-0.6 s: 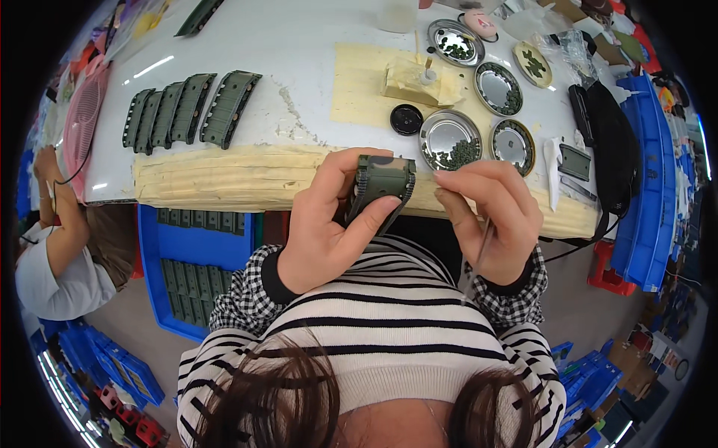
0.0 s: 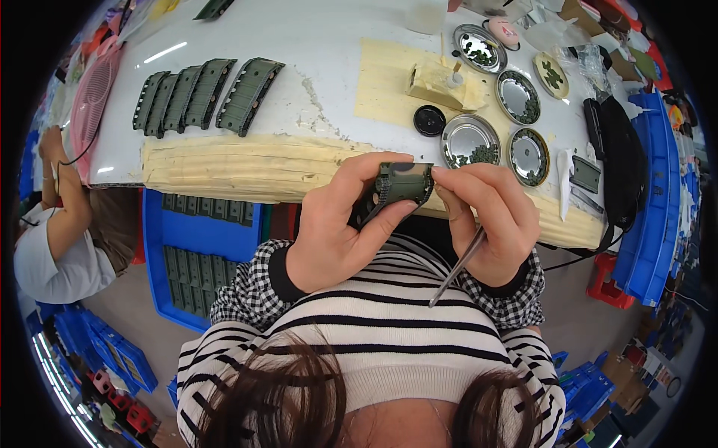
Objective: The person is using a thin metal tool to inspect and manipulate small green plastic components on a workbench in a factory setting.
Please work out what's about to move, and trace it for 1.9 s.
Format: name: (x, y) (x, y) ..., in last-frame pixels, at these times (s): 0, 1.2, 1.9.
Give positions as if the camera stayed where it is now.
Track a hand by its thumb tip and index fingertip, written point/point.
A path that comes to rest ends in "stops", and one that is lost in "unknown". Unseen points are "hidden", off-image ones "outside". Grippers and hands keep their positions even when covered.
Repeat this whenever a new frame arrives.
green camouflage plastic panel: (398, 188) (386, 201) (394, 196)
metal tweezers: (463, 260) (543, 144) (423, 257)
left hand: (398, 206)/(397, 158) (392, 193)/(398, 139) (403, 181)/(410, 186)
right hand: (442, 189)/(446, 169) (542, 149)/(542, 139) (435, 193)/(416, 181)

